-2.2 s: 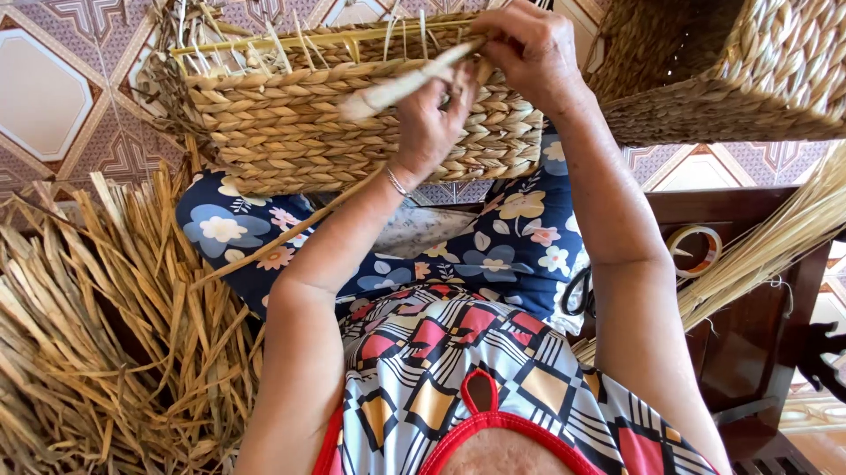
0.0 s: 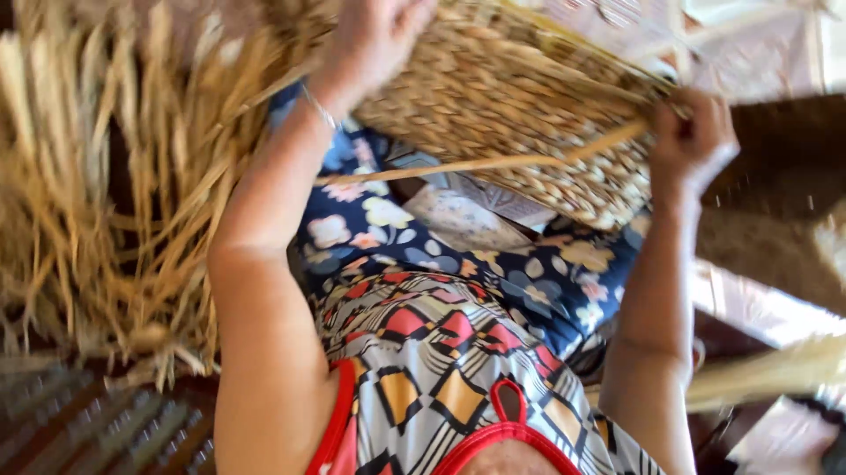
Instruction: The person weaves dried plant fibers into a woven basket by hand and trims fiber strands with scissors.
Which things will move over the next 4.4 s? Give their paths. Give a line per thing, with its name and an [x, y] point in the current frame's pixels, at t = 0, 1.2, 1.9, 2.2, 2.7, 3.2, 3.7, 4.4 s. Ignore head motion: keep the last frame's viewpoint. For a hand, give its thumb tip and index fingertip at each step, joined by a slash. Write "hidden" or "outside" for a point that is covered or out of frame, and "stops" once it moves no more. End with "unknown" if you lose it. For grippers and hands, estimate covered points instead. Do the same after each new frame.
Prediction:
unfinished woven basket with yellow frame: [496, 112] [497, 97] [491, 95] [497, 93] [499, 98] [493, 97] [504, 102] [503, 99]
bunch of dried fiber weaving strands: [555, 148] [533, 58] [539, 54] [581, 70] [507, 62] [484, 57] [506, 55] [520, 55]
right hand: [672, 109]/[672, 103] [637, 82]/[634, 82] [637, 92]/[636, 88] [642, 84]/[643, 80] [621, 82]/[616, 87] [612, 74]/[608, 69] [608, 81]/[608, 80] [603, 70]/[608, 64]

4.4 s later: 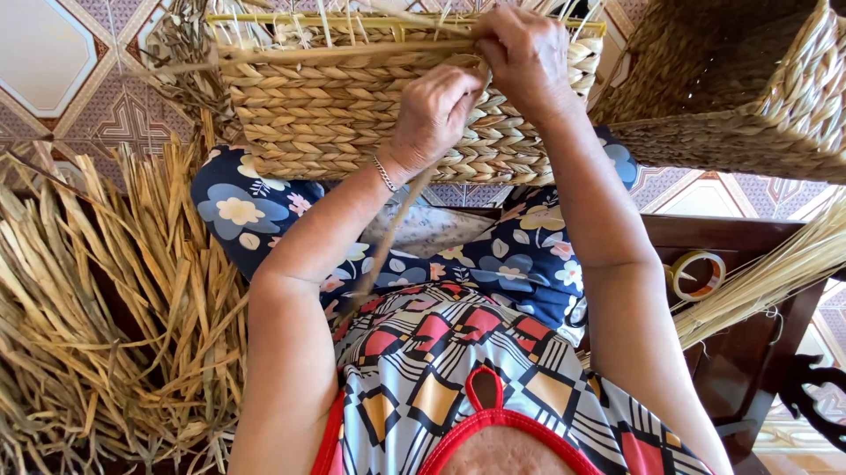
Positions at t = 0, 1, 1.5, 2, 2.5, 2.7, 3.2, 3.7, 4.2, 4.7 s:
bunch of dried fiber weaving strands: [397, 55] [361, 94] [370, 99] [419, 42] [357, 79] [359, 98] [341, 79] [313, 60] [318, 72] [435, 143]
left hand: [473, 82]/[472, 85] [448, 137]/[430, 99] [439, 60]/[443, 49] [461, 78]/[455, 84] [394, 66]/[386, 62] [398, 93]/[388, 78] [406, 77]/[402, 69] [430, 37]/[430, 15] [450, 35]/[447, 38] [457, 45]/[442, 49]
right hand: [480, 37]/[481, 30] [474, 36]/[468, 32] [478, 52]/[474, 40] [474, 44]/[474, 41] [460, 44]/[470, 53] [459, 35]/[469, 46] [453, 47]/[448, 43] [462, 50]/[465, 46] [469, 40]/[470, 33] [471, 38]/[467, 39]

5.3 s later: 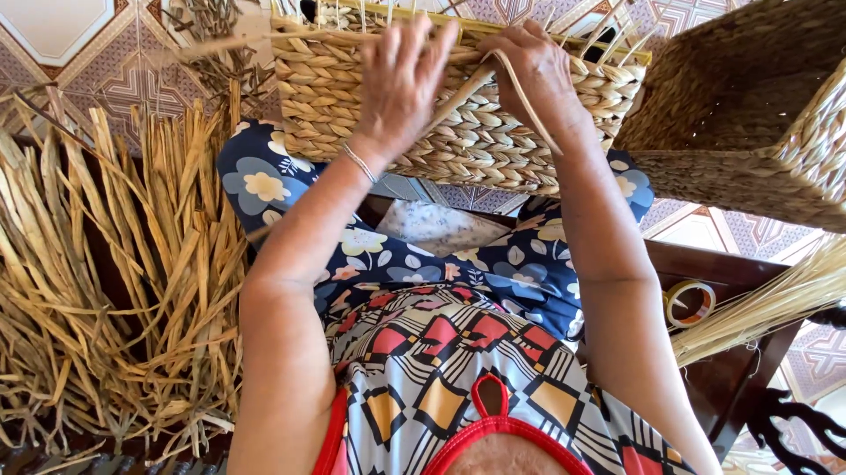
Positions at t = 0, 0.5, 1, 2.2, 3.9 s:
unfinished woven basket with yellow frame: [452, 106] [456, 108] [480, 109] [465, 114] [458, 109]
bunch of dried fiber weaving strands: [443, 92] [403, 101] [461, 115] [412, 118] [412, 81]
left hand: [439, 64]/[449, 33] [448, 80]/[442, 77] [452, 33]/[412, 28] unknown
right hand: [496, 59]/[490, 53] [498, 41]/[501, 40] [538, 27]/[531, 29] [513, 56]/[513, 58] [478, 83]/[484, 69]

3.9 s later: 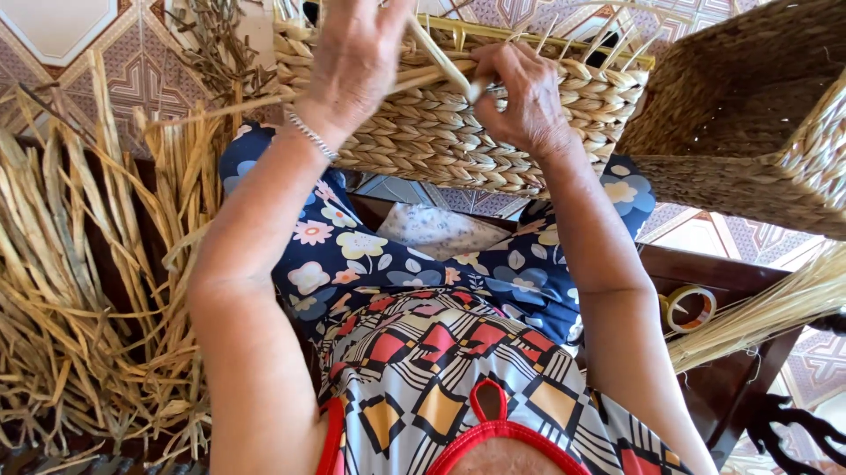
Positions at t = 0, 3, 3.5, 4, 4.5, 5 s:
bunch of dried fiber weaving strands: [410, 79] [380, 109] [393, 89] [390, 100] [378, 86] [346, 66]
right hand: [476, 82]/[482, 68] [505, 64]/[499, 64] [500, 48]/[494, 24] [489, 35]/[490, 21] [475, 38]/[466, 34] [461, 74]/[456, 56]

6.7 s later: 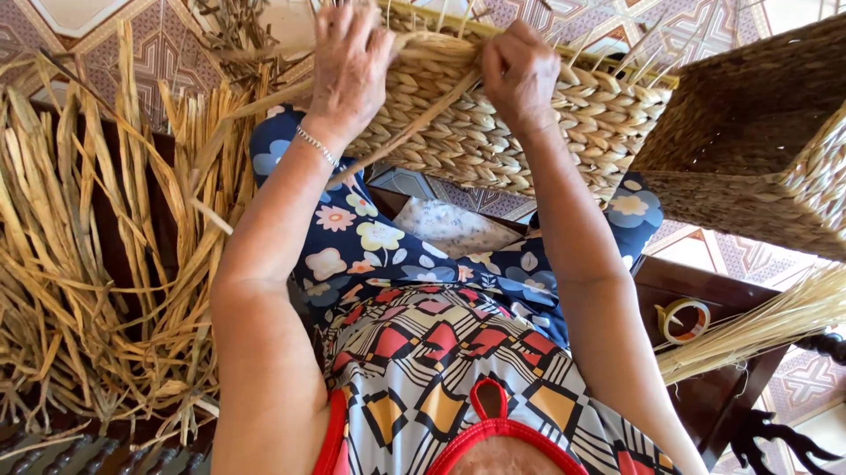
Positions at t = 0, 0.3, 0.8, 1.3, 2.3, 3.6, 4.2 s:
bunch of dried fiber weaving strands: [390, 73] [376, 72] [375, 59] [386, 48] [411, 76] [368, 67] [397, 53]
left hand: [391, 43]/[381, 50] [376, 64]/[360, 65] [415, 97]/[413, 74] [469, 103]/[469, 100] [455, 87]/[452, 83] [399, 78]/[401, 70] [452, 52]/[451, 38]
right hand: [489, 40]/[490, 52] [488, 32]/[498, 37] [479, 44]/[469, 34] [475, 57]/[477, 48] [483, 40]/[481, 44] [473, 34]/[467, 28] [478, 38]/[477, 34]

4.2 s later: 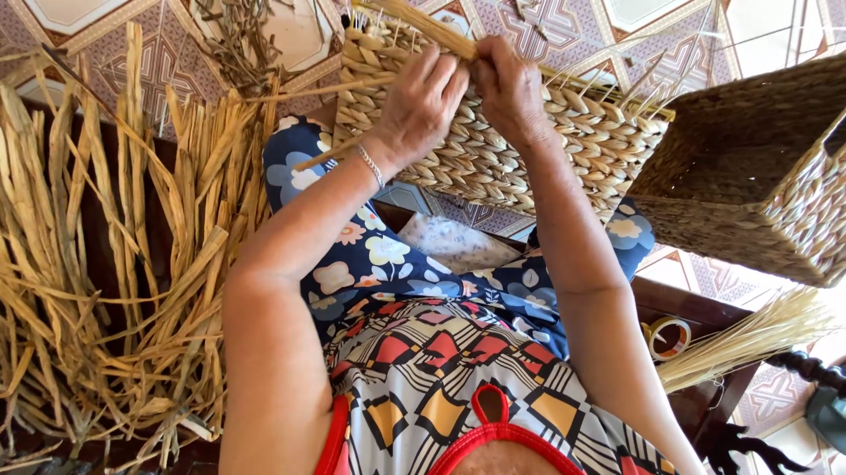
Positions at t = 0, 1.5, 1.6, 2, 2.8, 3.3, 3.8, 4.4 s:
bunch of dried fiber weaving strands: [403, 66] [417, 94] [418, 101] [387, 73] [367, 73] [369, 107] [372, 102] [368, 95]
right hand: [482, 56]/[481, 52] [465, 52]/[466, 58] [465, 48]/[469, 59] [471, 32]/[479, 24] [463, 55]/[465, 53] [453, 43]/[452, 40] [457, 36]/[458, 52] [448, 39]/[443, 34]

